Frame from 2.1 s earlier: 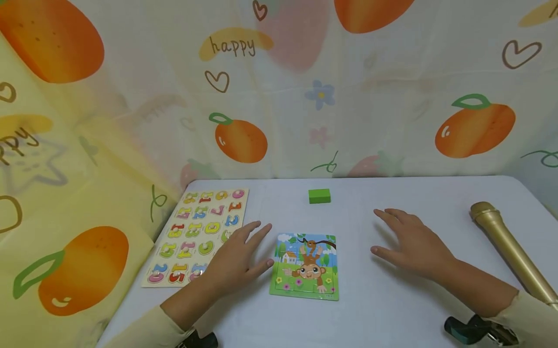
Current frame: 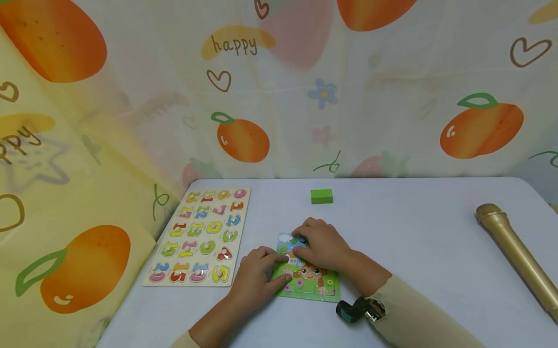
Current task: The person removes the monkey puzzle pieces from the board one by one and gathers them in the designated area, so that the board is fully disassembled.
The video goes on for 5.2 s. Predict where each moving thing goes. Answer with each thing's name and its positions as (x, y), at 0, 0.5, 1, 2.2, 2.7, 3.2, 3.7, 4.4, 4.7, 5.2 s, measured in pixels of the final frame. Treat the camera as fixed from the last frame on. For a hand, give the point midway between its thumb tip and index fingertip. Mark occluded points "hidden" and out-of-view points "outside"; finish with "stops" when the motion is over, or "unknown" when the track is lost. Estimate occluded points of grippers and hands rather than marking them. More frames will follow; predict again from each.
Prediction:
jigsaw corner piece with cloud and leaves: (290, 246) (291, 246) (292, 246) (292, 243) (297, 241) (321, 237) (341, 236) (354, 240) stops
right hand: (288, 242) (288, 243) (288, 243) (284, 237) (290, 233) (314, 228) (334, 228) (347, 233) (346, 233) (347, 228)

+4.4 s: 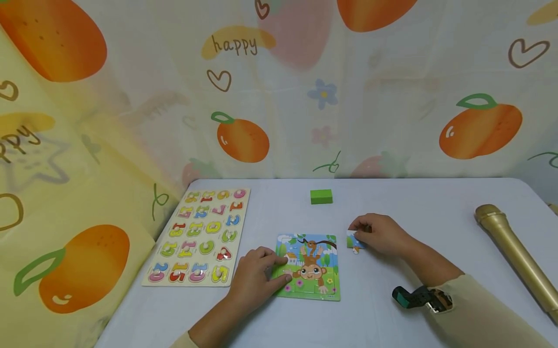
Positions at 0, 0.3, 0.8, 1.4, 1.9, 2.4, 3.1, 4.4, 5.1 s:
left hand: (284, 268) (284, 268) (284, 267) (295, 269) (300, 270) stops
right hand: (346, 233) (345, 233) (346, 228) (332, 227) (316, 230) (298, 236) (293, 244) (300, 245) (295, 241)

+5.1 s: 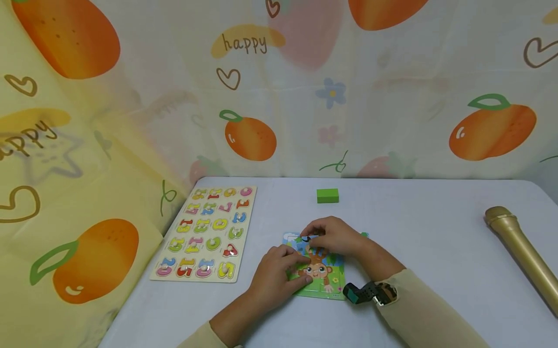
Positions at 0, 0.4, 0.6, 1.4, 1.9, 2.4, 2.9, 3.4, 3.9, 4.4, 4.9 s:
jigsaw edge piece with monkey tail and branch: (312, 242) (313, 241) (315, 238) (359, 234) (381, 240) (385, 241) (386, 243) (388, 242) (388, 242) hidden hidden
left hand: (306, 269) (306, 269) (306, 268) (306, 269) (306, 269) (306, 269) (306, 270) (307, 271) (319, 274) (324, 270) (324, 271)
right hand: (301, 240) (302, 236) (305, 231) (352, 227) (372, 233) (378, 235) (379, 234) (378, 231) (365, 226) (343, 229) (320, 238)

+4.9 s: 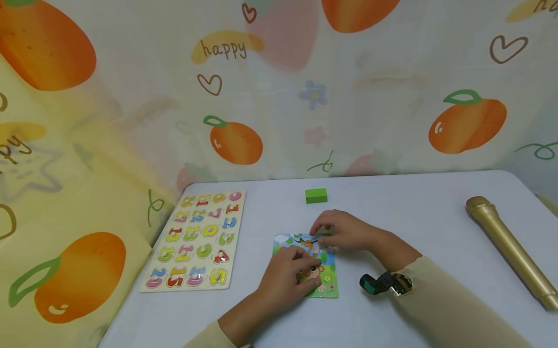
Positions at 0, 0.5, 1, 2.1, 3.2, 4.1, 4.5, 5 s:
jigsaw corner piece with dark branch: (323, 245) (322, 243) (322, 243) (326, 242) (361, 237) (407, 236) stops
right hand: (310, 238) (309, 246) (313, 249) (312, 236) (348, 229) (392, 229) stops

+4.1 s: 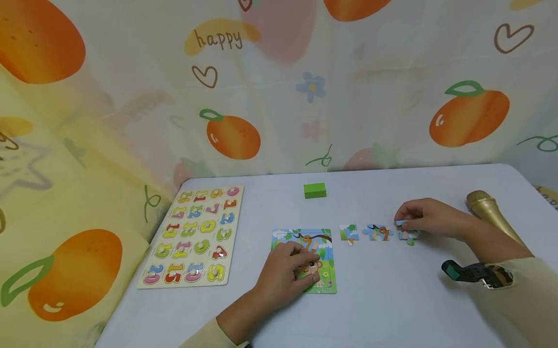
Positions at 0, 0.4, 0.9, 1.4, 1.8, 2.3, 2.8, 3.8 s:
left hand: (313, 266) (313, 266) (313, 266) (311, 266) (299, 261) (279, 263) stops
right hand: (391, 224) (396, 225) (394, 225) (382, 220) (362, 225) (338, 227) (308, 239) (279, 254)

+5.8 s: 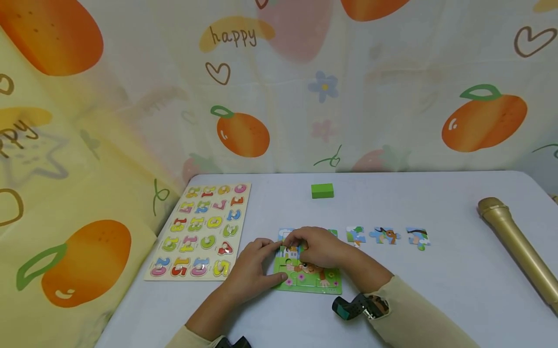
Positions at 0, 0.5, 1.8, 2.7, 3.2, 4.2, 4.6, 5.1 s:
jigsaw edge piece with little house: (292, 254) (293, 252) (323, 248) (357, 258) (359, 260) (358, 264) (358, 264) hidden
left hand: (279, 258) (280, 258) (280, 257) (280, 257) (280, 258) (285, 256) (295, 254) (298, 257)
right hand: (288, 250) (286, 249) (317, 240) (352, 251) (353, 255) (348, 248) (333, 247) (311, 246)

